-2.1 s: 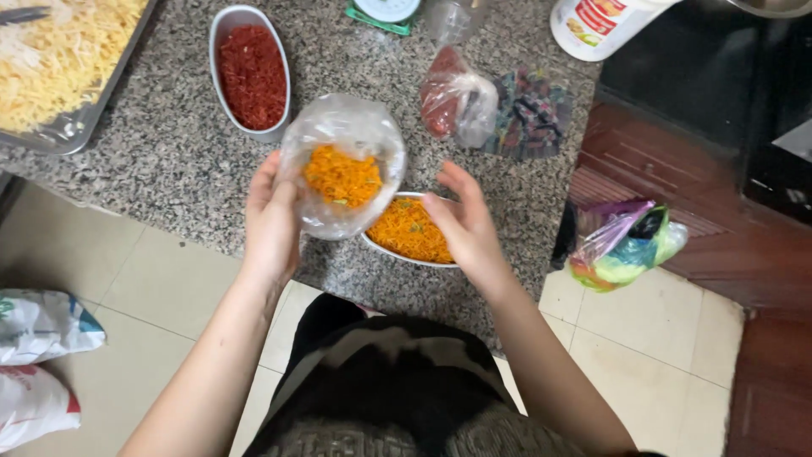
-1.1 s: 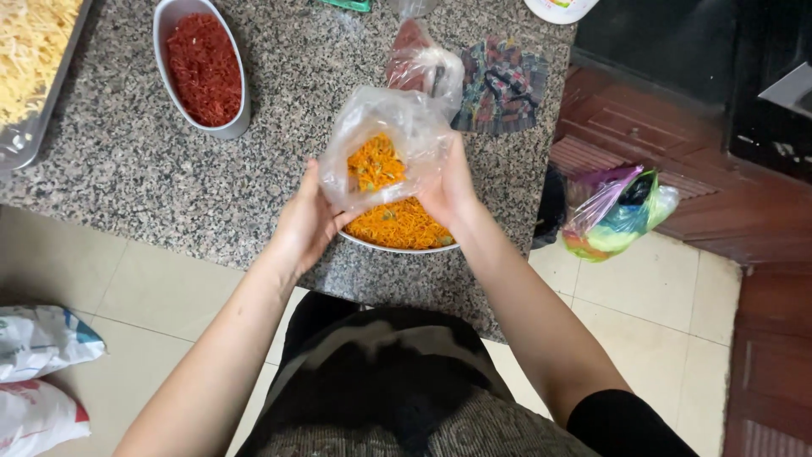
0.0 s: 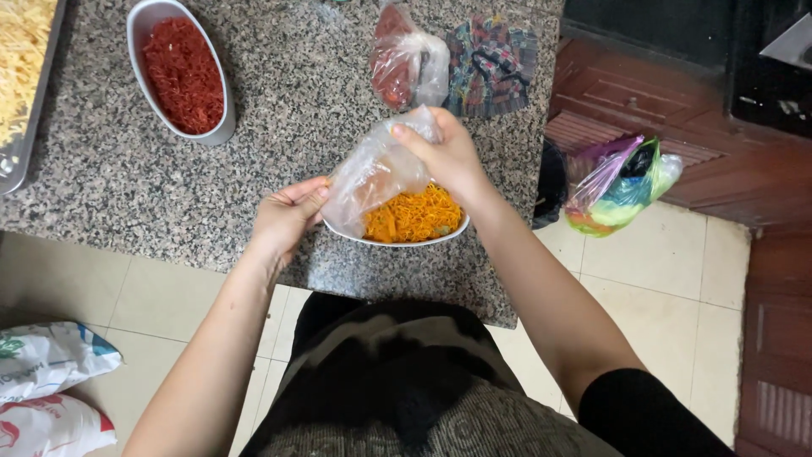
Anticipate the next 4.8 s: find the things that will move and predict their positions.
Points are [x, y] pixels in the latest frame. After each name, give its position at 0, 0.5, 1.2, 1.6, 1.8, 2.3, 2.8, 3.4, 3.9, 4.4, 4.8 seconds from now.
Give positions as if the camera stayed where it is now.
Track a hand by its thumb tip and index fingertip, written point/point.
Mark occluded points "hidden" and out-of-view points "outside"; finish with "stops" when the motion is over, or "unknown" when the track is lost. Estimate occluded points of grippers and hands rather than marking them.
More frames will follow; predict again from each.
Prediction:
clear plastic bag: [381, 170] [392, 171] [403, 202] [405, 203] [406, 203] [487, 148] [586, 197] hidden hidden hidden hidden
left hand: [323, 191]/[328, 183] [314, 173]/[315, 160] [345, 187]/[350, 175] [344, 192]/[349, 167] [334, 195]/[331, 160] [337, 210]/[328, 177] [354, 204]/[357, 179] [343, 211]/[350, 196] [349, 219]/[356, 201] [360, 167]/[364, 161] [388, 178]/[378, 170]
right hand: [399, 131]/[407, 116] [432, 132]/[432, 119] [454, 207]/[459, 185] [460, 207]/[465, 185] [463, 206]/[470, 180] [518, 194]/[514, 162] [583, 240]/[570, 227] [567, 183]/[576, 178] [419, 194]/[428, 190] [462, 196]/[466, 192] [465, 201]/[464, 201]

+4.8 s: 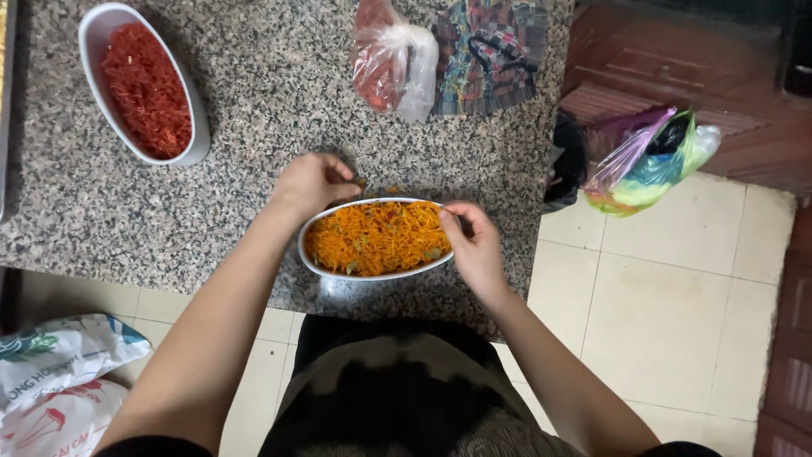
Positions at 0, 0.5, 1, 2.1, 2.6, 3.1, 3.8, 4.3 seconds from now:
white oval dish of orange shreds: [378, 239] [379, 234] [385, 231] [290, 276] [248, 279] [248, 279] [248, 279] [251, 273]
small clump of orange shreds: hidden hidden hidden hidden [395, 170] [350, 172] [281, 238] hidden
left hand: [357, 195]/[347, 185] [366, 192]/[362, 183] [384, 190]/[383, 182] [200, 251]/[219, 259] [299, 220]/[296, 197] [335, 193]/[342, 187] [249, 261]/[251, 238] [198, 295]/[189, 288]
right hand: [443, 216]/[442, 214] [454, 217]/[455, 217] [458, 215]/[456, 214] [379, 259]/[374, 251] [412, 179]/[407, 178] [366, 177]/[363, 178] [304, 238]/[303, 241] [326, 249]/[323, 250]

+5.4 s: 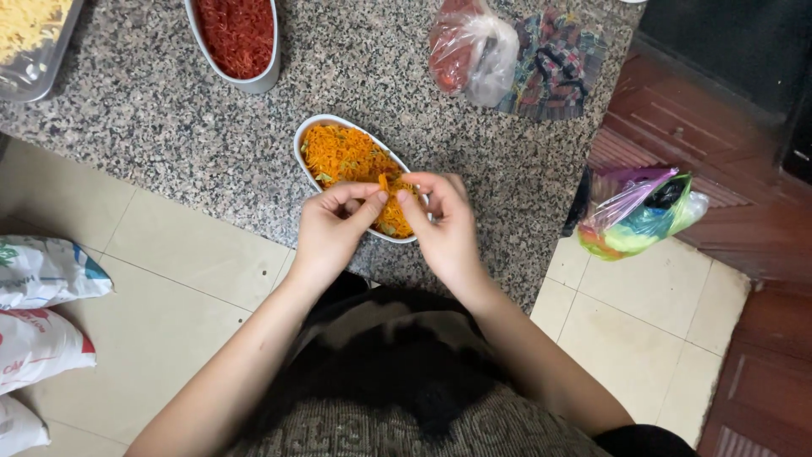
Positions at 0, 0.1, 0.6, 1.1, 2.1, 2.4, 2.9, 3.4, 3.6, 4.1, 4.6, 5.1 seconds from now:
left hand: [380, 199]/[382, 194] [381, 202]/[383, 196] [380, 206]/[380, 203] [375, 207]/[376, 205] [383, 205]/[381, 206] [387, 205]/[383, 203] [385, 203]/[387, 206] [386, 206]/[383, 204] [388, 206]/[386, 207] [393, 206]/[386, 204] [387, 216]/[387, 216] [391, 206]/[390, 202]
right hand: [402, 197]/[409, 181] [397, 200]/[399, 187] [395, 203]/[397, 195] [395, 197]/[398, 193] [397, 200]/[398, 198] [397, 204]/[399, 197] [421, 192]/[419, 187] [399, 204]/[400, 195] [399, 205]/[404, 196] [400, 201]/[403, 192] [413, 192]/[413, 187] [404, 204]/[405, 196]

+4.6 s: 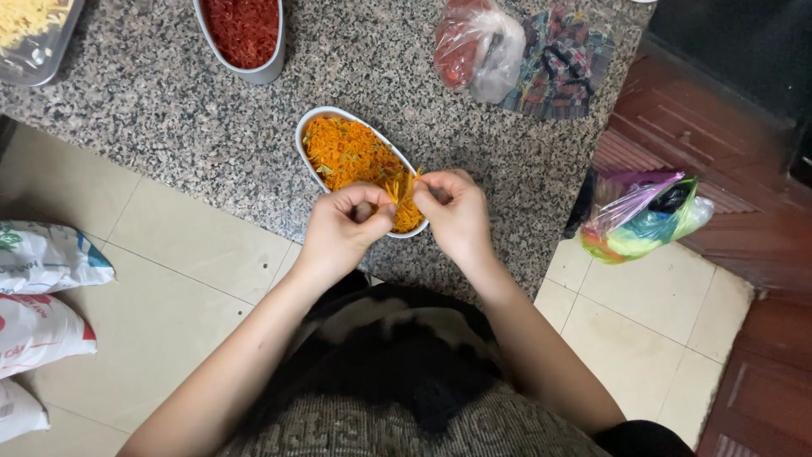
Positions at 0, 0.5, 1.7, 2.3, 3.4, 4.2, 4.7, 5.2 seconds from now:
right hand: [418, 189]/[418, 184] [408, 200]/[410, 193] [417, 203]/[421, 193] [418, 207]/[422, 194] [402, 201]/[409, 190] [408, 207]/[408, 196] stops

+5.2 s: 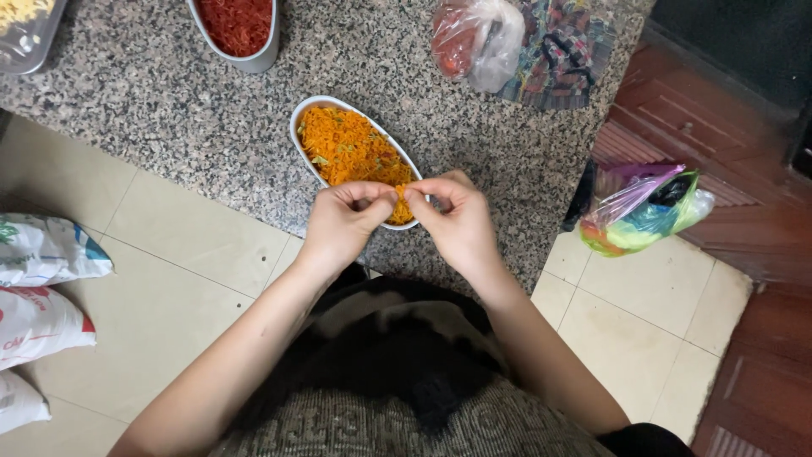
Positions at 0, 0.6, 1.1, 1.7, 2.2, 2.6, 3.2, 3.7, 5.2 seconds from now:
small clump of orange shreds: hidden hidden hidden hidden [355, 177] [386, 191] [377, 189] [398, 194] [404, 195]
left hand: [392, 199]/[395, 197] [396, 205]/[397, 204] [391, 208]/[375, 210] [334, 185]/[329, 178] [352, 188]/[348, 189] [382, 204]/[383, 202] [372, 190]/[366, 193] [387, 203]/[385, 200] [394, 209]/[393, 207]
right hand: [409, 198]/[409, 189] [416, 198]/[416, 189] [414, 197]/[410, 187] [409, 223]/[402, 213] [409, 202]/[409, 191] [398, 202]/[397, 193] [407, 199]/[406, 196] [404, 200]/[405, 195] [417, 198]/[418, 193]

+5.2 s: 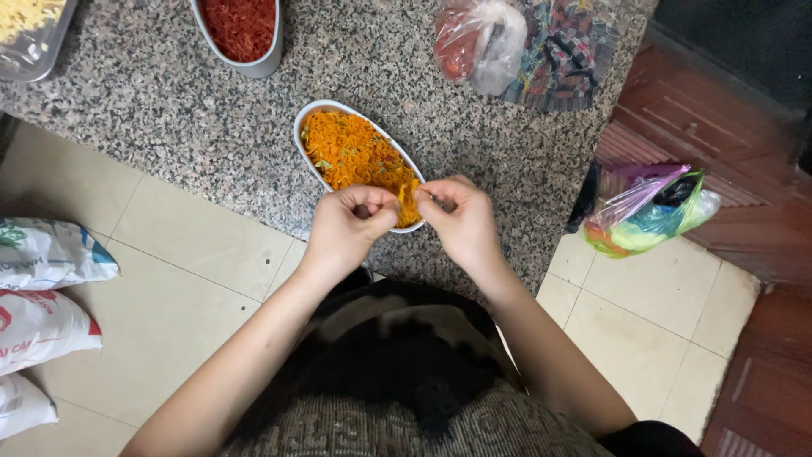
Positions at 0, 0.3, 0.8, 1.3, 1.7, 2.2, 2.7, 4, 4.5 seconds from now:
left hand: [395, 209]/[394, 208] [391, 201]/[390, 200] [393, 206]/[397, 204] [393, 212]/[391, 209] [401, 212]/[402, 207] [395, 211]/[398, 210] [400, 211]/[401, 208] [360, 199]/[352, 190] [361, 193]/[353, 191]
right hand: [418, 198]/[419, 193] [407, 203]/[408, 197] [412, 203]/[404, 198] [407, 208]/[408, 202] [425, 196]/[420, 192] [411, 208]/[412, 204] [423, 197]/[424, 195] [409, 211]/[411, 201] [406, 207]/[408, 194]

